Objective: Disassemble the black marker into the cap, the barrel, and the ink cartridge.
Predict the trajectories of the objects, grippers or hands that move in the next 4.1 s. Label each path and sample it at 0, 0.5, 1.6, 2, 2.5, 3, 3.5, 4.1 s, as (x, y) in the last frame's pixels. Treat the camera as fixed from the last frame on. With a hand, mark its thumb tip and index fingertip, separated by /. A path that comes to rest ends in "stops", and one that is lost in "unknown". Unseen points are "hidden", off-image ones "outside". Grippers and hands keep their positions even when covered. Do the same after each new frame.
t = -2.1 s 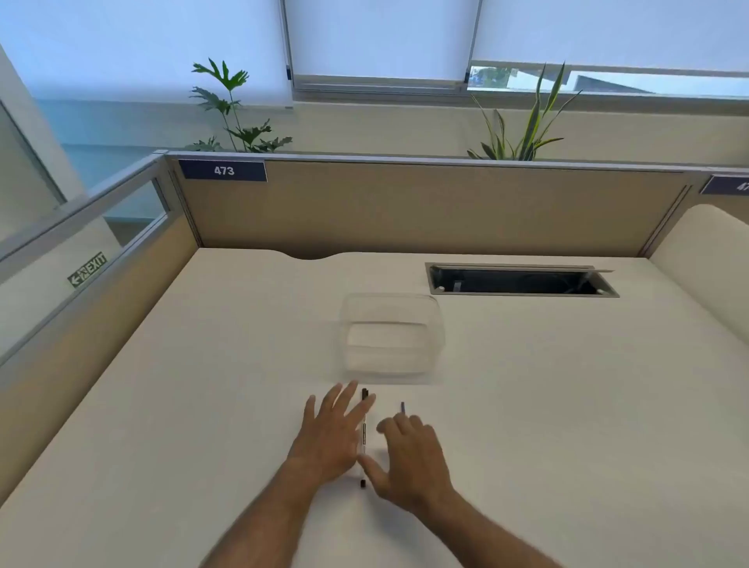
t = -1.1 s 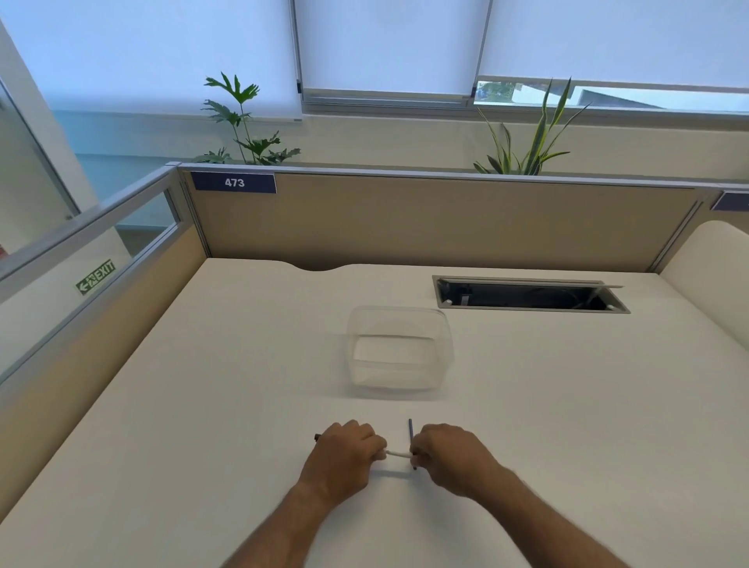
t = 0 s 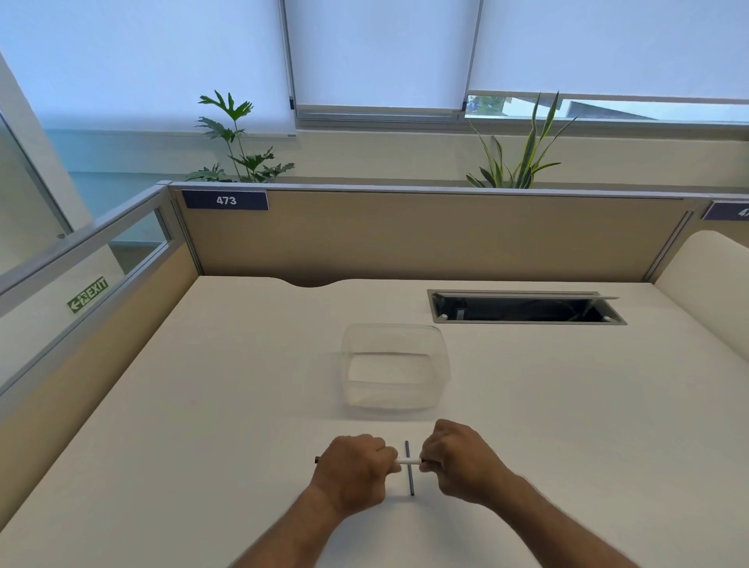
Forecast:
left hand: (387, 485)/(374, 481) (398, 463)/(389, 463) (397, 452)/(397, 461) (400, 450)/(391, 449) (390, 443)/(387, 447) (399, 451)/(396, 444) (396, 444)/(388, 445) (386, 446)/(405, 437)
right hand: (426, 461)/(430, 469) (426, 467)/(429, 472) (433, 452)/(428, 458) (430, 443)/(436, 455) (419, 457)/(416, 425) (427, 451)/(430, 447) (420, 446)/(428, 455) (421, 449)/(426, 431)

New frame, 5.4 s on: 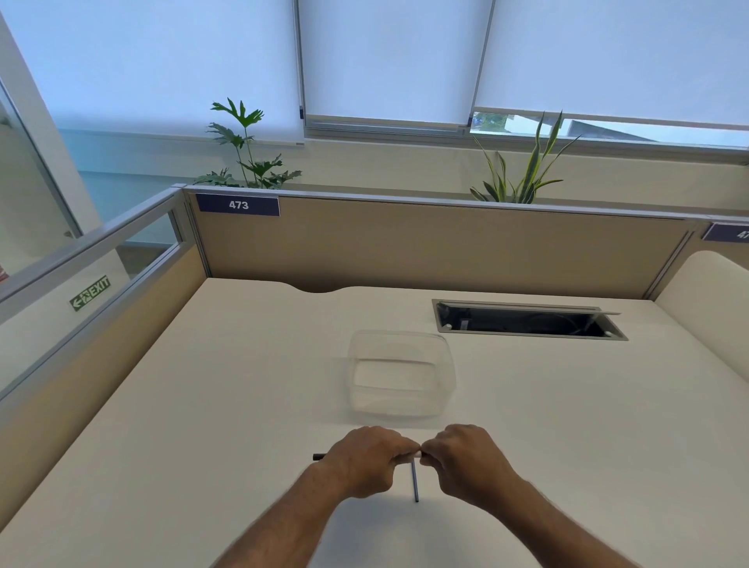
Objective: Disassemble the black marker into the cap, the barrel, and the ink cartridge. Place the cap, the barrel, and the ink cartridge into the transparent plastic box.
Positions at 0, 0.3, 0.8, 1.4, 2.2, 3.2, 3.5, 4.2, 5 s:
white marker barrel with black cap: (369, 456) (370, 457) (374, 458) (366, 455) (363, 450) (376, 430) (378, 429) (398, 418) (397, 417)
short black marker end plug: hidden hidden hidden (427, 451) (432, 447) (456, 459) hidden hidden hidden
left hand: (397, 450)/(414, 455) (401, 451)/(417, 456) (402, 454)/(421, 457) (404, 450)/(408, 452) (401, 443)/(399, 449) (385, 409)/(376, 406) (387, 408)/(377, 406) (377, 418)/(369, 431) (371, 482)/(339, 452)
right hand: (435, 460)/(440, 467) (436, 470)/(445, 474) (429, 461)/(445, 470) (425, 458)/(426, 445) (437, 447)/(434, 445) (457, 468)/(457, 471) (434, 454)/(441, 445) (427, 422)/(424, 417) (402, 409)/(400, 398)

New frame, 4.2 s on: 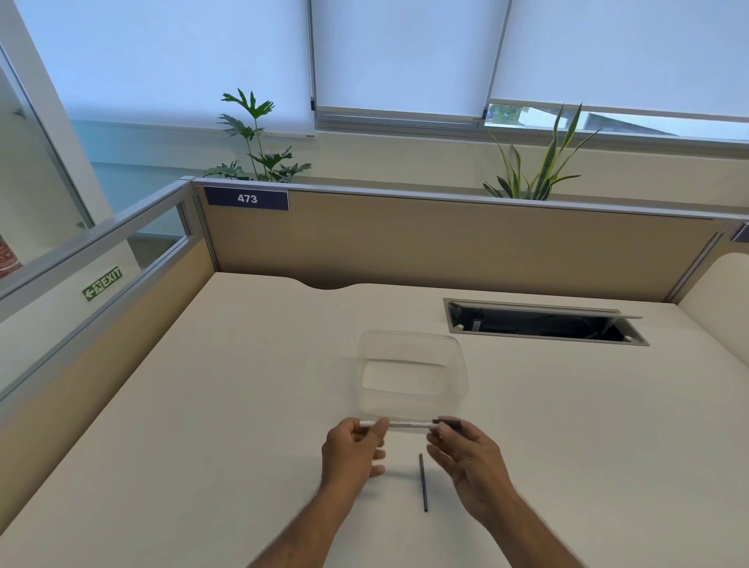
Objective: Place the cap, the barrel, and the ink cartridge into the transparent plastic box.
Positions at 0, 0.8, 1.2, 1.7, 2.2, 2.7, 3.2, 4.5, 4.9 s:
white marker barrel with black cap: (408, 424) (407, 424) (404, 422) (403, 435) (400, 439) (403, 428) (403, 419) (396, 401) (400, 406)
thin dark ink cartridge: hidden hidden hidden hidden hidden (387, 443) (383, 432) (400, 395) (402, 379)
left hand: (386, 424)/(378, 436) (379, 489)/(346, 456) (377, 487)/(344, 454) (377, 489)/(344, 455) (376, 491)/(344, 457) (378, 491)/(348, 461) (395, 457)/(386, 429) (409, 394)/(411, 391) (405, 390)/(407, 383)
right hand: (438, 429)/(436, 424) (413, 416)/(411, 405) (408, 421)/(406, 410) (406, 426)/(404, 417) (404, 429)/(401, 422) (407, 423)/(404, 414) (410, 414)/(409, 405) (411, 428)/(420, 410) (410, 406)/(410, 403)

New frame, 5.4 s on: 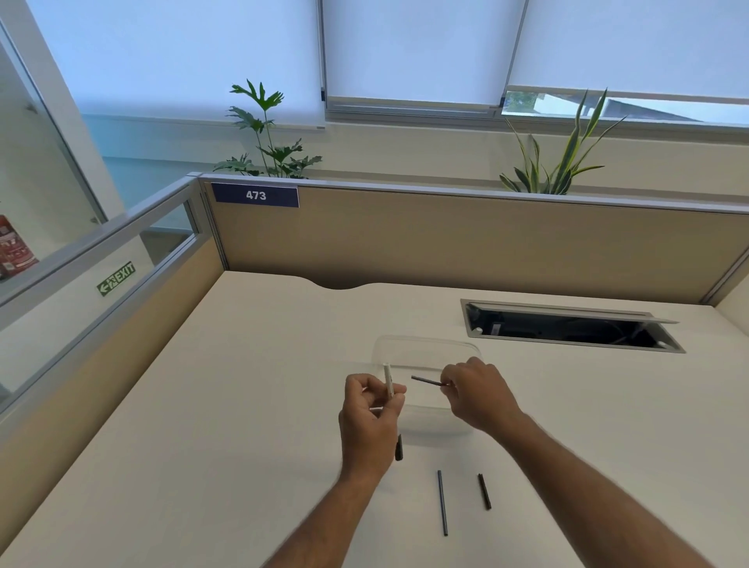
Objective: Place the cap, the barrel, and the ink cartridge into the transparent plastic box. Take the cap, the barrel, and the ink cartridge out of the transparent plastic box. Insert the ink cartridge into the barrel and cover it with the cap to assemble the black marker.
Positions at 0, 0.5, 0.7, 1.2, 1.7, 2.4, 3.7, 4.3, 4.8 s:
white marker barrel with black cap: (393, 411) (400, 417) (401, 420) (406, 432) (407, 422) (392, 435) (406, 455) (407, 458) (407, 448)
short black marker end plug: (485, 492) (485, 492) (485, 492) (487, 494) (476, 457) (465, 426) hidden hidden hidden
left hand: (395, 396)/(382, 391) (407, 393)/(401, 391) (408, 398)/(404, 396) (415, 410)/(410, 406) (418, 413)/(419, 406) (419, 428)/(429, 417) (428, 445)/(434, 458) (432, 451)/(439, 468) (444, 445)/(448, 446)
right hand: (444, 382)/(446, 381) (465, 399)/(467, 383) (476, 423)/(481, 418) (483, 505)/(499, 508) (473, 470)/(479, 463) (457, 432)/(455, 420) (457, 449)/(450, 441) (457, 451)/(450, 455) (459, 444)/(453, 445)

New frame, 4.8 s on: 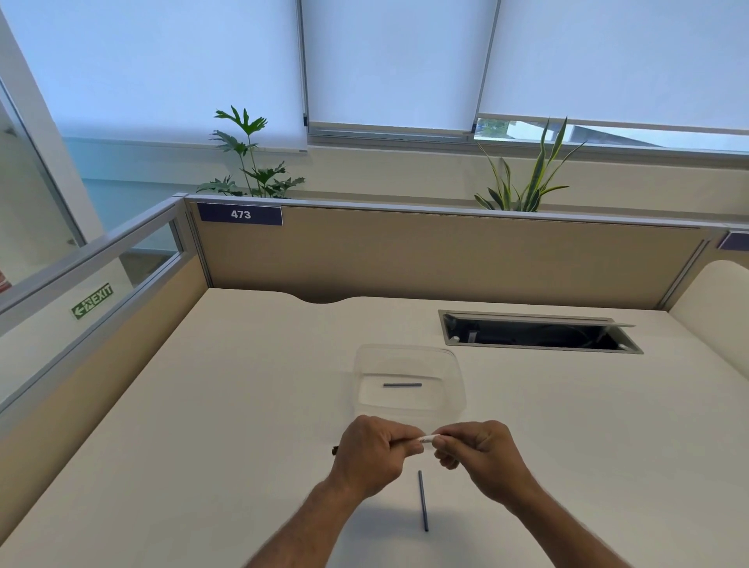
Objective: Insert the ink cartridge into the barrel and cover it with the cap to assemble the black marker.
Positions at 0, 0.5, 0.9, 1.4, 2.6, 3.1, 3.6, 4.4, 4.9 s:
white marker barrel with black cap: (387, 445) (391, 455) (390, 449) (390, 471) (393, 473) (389, 449) (390, 470) (389, 449) (393, 465)
left hand: (421, 440)/(425, 441) (412, 440)/(418, 460) (420, 438)/(424, 444) (416, 451)/(414, 483) (419, 454)/(417, 480) (426, 460)/(416, 447) (417, 459)/(413, 491) (427, 461)/(421, 447) (423, 454)/(419, 478)
right hand: (436, 439)/(429, 439) (438, 435)/(442, 448) (442, 423)/(450, 451) (440, 448)/(455, 468) (443, 451)/(455, 470) (433, 436)/(453, 478) (437, 458)/(449, 473) (438, 439)/(452, 474) (442, 450)/(446, 464)

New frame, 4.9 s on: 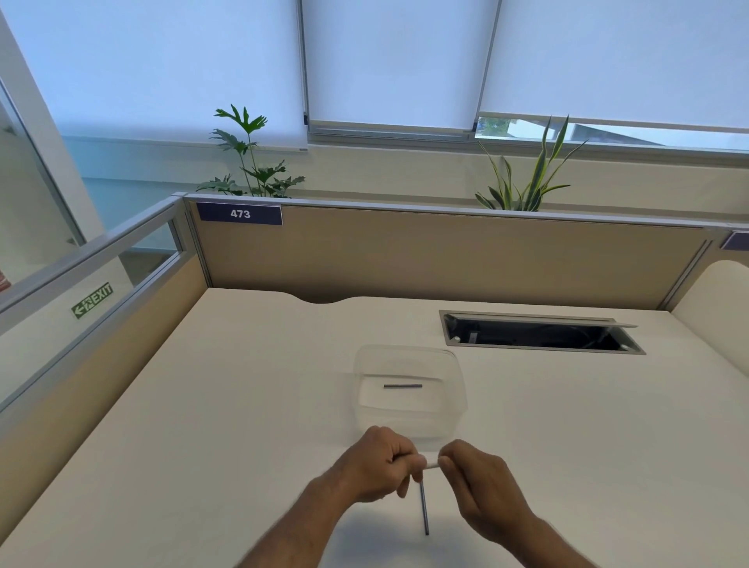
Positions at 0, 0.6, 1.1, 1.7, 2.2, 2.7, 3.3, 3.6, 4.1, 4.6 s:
white marker barrel with black cap: (393, 468) (392, 471) (393, 467) (384, 462) (384, 470) (376, 465) (382, 470) (379, 469) (376, 469) (382, 422)
short black marker end plug: hidden hidden hidden hidden hidden hidden (438, 467) (437, 465) (434, 462) (463, 481)
left hand: (423, 457)/(419, 481) (422, 457)/(415, 491) (426, 455)/(421, 482) (422, 469)/(426, 464) (410, 460)/(415, 477) (421, 462)/(416, 459) (407, 461)/(416, 480) (416, 461)/(420, 469) (417, 455)/(428, 461) (393, 421)/(388, 421)
right hand: (443, 453)/(446, 468) (438, 450)/(458, 479) (437, 449)/(452, 478) (439, 473)/(439, 490) (444, 474)/(445, 482) (430, 459)/(423, 455) (435, 482)/(439, 469) (422, 466)/(432, 471) (440, 471)/(449, 472) (460, 492)/(469, 501)

